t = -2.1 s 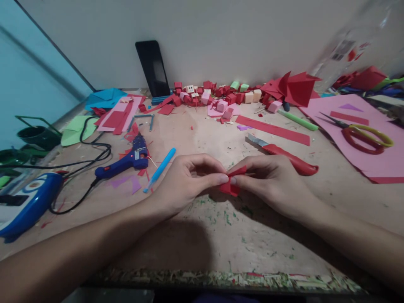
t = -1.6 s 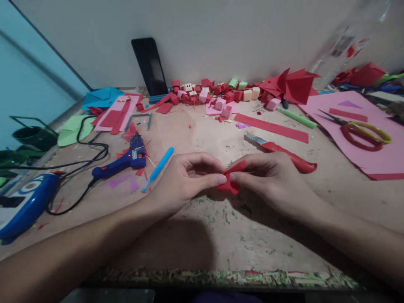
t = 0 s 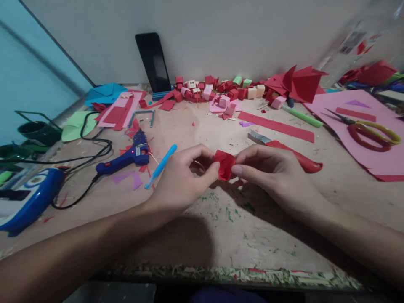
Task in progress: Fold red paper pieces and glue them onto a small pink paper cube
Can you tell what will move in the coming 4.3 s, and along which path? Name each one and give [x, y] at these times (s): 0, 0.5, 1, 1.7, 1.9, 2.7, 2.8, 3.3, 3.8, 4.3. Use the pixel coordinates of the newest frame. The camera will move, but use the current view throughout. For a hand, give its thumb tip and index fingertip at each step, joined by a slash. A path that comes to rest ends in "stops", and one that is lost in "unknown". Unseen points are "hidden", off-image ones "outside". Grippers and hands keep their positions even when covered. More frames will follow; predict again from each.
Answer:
small folded red paper piece: [225, 165] [228, 168] [225, 173] [223, 173] [222, 171] [228, 171] [229, 171] [228, 169] [228, 169] [232, 167]
left hand: [220, 165]/[220, 169] [220, 169]/[221, 176] [218, 172]/[216, 180] [220, 176]/[219, 184] [217, 172]/[215, 180] [225, 171]/[230, 170] [225, 174]/[232, 171] [234, 184]/[233, 166] [230, 180]/[234, 170] [231, 177]/[234, 173]
right hand: [226, 173]/[235, 169] [228, 169]/[230, 171] [229, 172]/[229, 179] [230, 174]/[230, 181] [230, 173]/[228, 177] [228, 172]/[228, 175] [228, 172]/[229, 174] [229, 170]/[231, 172] [227, 172]/[231, 176] [225, 173]/[239, 165]

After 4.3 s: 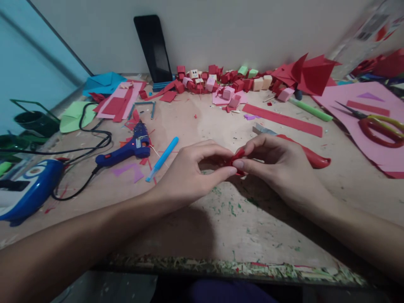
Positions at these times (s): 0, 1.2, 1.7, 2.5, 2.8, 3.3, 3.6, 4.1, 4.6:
small folded red paper piece: [237, 160] [230, 164] [231, 169] [230, 171] [233, 172] [235, 172] [231, 170] [230, 170] [234, 168]
left hand: [236, 171]/[239, 166] [224, 161]/[233, 162] [223, 164]/[234, 166] [223, 165]/[233, 169] [227, 163]/[233, 170] [230, 165]/[238, 170] [224, 162]/[230, 169] [229, 170]/[230, 175] [227, 165]/[235, 167]
right hand: [230, 166]/[244, 159] [233, 160]/[235, 158] [231, 164]/[234, 164] [226, 174]/[232, 169] [230, 167]/[231, 164] [232, 172]/[231, 168] [225, 172]/[227, 167] [236, 175]/[227, 180] [234, 166]/[233, 172]

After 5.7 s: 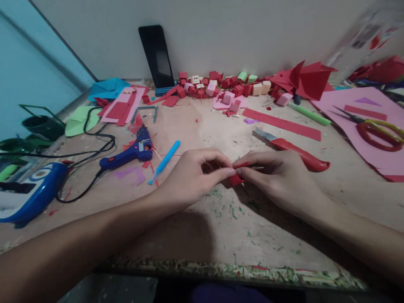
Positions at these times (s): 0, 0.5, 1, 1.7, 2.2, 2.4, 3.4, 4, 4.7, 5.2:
small folded red paper piece: [235, 177] [235, 177] [235, 177] [232, 171] [229, 163] [231, 165] [239, 169] [236, 176] [234, 176] [234, 180]
left hand: [234, 173]/[235, 176] [232, 172]/[235, 177] [234, 174]/[233, 177] [227, 172]/[234, 170] [225, 161]/[230, 165] [228, 162]/[230, 165] [230, 168]/[235, 172] [231, 171]/[234, 172] [231, 172]/[233, 173] [228, 174]/[231, 177]
right hand: [238, 170]/[231, 177] [239, 171]/[232, 180] [242, 172]/[232, 180] [240, 169]/[225, 157] [232, 161]/[230, 158] [233, 161]/[239, 163] [237, 160]/[243, 162] [233, 167]/[238, 167] [230, 168]/[236, 169] [232, 170]/[236, 173]

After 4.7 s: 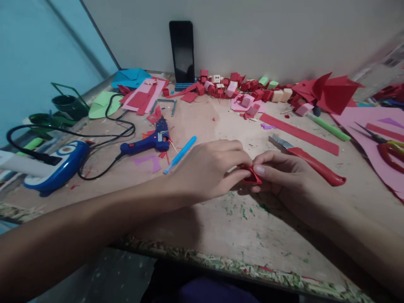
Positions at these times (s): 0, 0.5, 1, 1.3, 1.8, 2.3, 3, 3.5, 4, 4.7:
left hand: [249, 172]/[249, 174] [245, 173]/[247, 177] [245, 171]/[251, 175] [246, 171]/[253, 181] [248, 168]/[251, 173] [245, 168]/[247, 173] [246, 167]/[252, 174] [256, 165]/[254, 163] [248, 172]/[253, 171] [243, 171]/[255, 168]
right hand: [251, 167]/[254, 169] [251, 170]/[253, 173] [252, 169]/[256, 173] [251, 168]/[256, 173] [252, 166]/[257, 171] [249, 170]/[255, 173] [254, 169]/[259, 173] [261, 166]/[263, 170] [255, 170]/[258, 172] [253, 169]/[256, 171]

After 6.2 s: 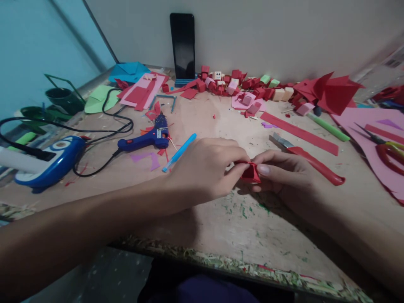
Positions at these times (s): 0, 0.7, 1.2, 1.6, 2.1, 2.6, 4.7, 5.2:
small folded red paper piece: [251, 173] [258, 174] [253, 178] [254, 180] [251, 177] [252, 177] [254, 159] [254, 161]
left hand: [245, 165]/[246, 174] [250, 166]/[254, 175] [249, 168]/[249, 173] [246, 173]/[250, 176] [244, 168]/[248, 175] [247, 170]/[247, 176] [252, 166]/[255, 172] [258, 172]/[252, 173]
right hand: [254, 168]/[254, 168] [258, 166]/[259, 170] [253, 173]/[255, 173] [252, 174]/[258, 175] [251, 178]/[259, 178] [251, 176]/[259, 176] [247, 169]/[252, 160] [250, 170]/[250, 162]

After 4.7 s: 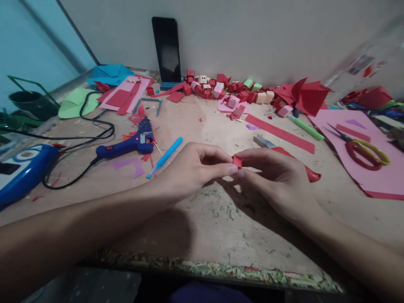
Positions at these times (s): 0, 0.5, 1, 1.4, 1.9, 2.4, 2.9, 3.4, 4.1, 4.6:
small folded red paper piece: [237, 162] [237, 164] [237, 166] [240, 162] [244, 163] [238, 162] [240, 166] [254, 162] [248, 159] [267, 180]
left hand: [236, 169]/[239, 174] [241, 175]/[236, 176] [231, 173]/[234, 177] [236, 169]/[237, 173] [237, 170]/[239, 171] [227, 167]/[230, 172] [231, 167]/[228, 172] [240, 166]/[250, 165] [241, 170]/[250, 157] [256, 192]/[272, 183]
right hand: [230, 172]/[236, 163] [234, 173]/[234, 165] [238, 173]/[235, 156] [240, 171]/[243, 154] [244, 170]/[240, 156] [238, 176]/[234, 176] [242, 174]/[232, 180] [257, 181]/[255, 165] [259, 172]/[257, 153] [273, 181]/[255, 171]

